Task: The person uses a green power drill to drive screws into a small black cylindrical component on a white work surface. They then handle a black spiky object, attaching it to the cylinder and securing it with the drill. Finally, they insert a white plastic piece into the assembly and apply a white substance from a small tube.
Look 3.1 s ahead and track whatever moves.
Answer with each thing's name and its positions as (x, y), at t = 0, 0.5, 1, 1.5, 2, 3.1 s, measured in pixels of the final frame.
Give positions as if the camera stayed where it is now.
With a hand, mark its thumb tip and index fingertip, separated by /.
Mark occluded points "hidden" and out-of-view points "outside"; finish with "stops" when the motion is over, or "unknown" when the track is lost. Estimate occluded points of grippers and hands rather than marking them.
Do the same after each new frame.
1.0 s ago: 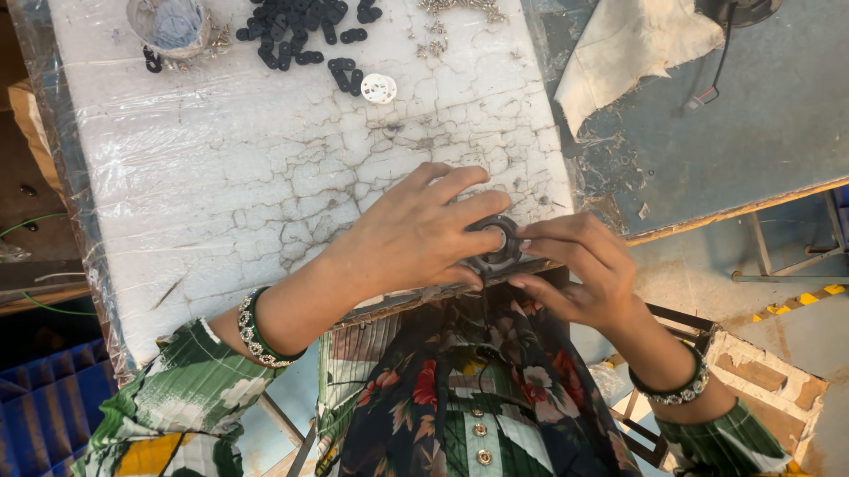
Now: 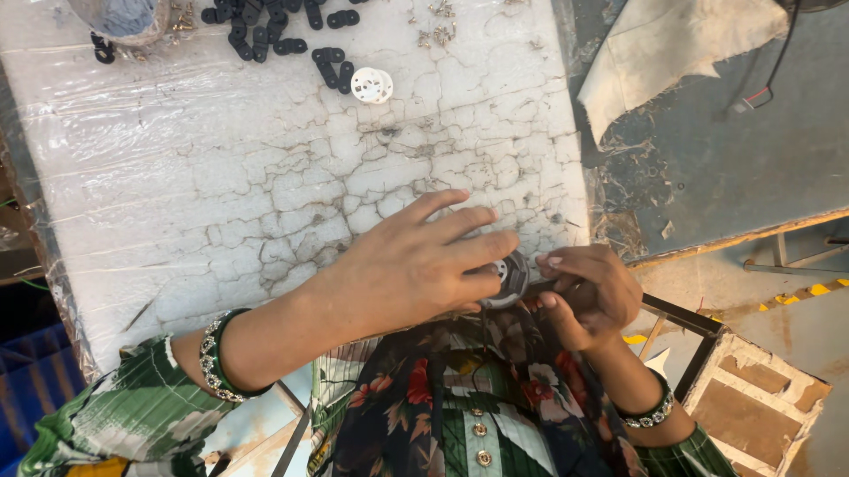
black cylindrical component: (504, 278) (505, 274) (508, 292) (507, 292) (500, 295) (499, 296)
left hand: (469, 312)/(476, 285) (479, 304)/(479, 279) (471, 306)/(476, 297) (479, 316)/(483, 301) (486, 335)/(487, 289) (478, 310)/(496, 301)
right hand: (545, 283)/(560, 258) (544, 306)/(548, 292) (483, 336)/(482, 322) (494, 318)/(500, 305) (482, 326)/(512, 255) (487, 321)/(512, 258)

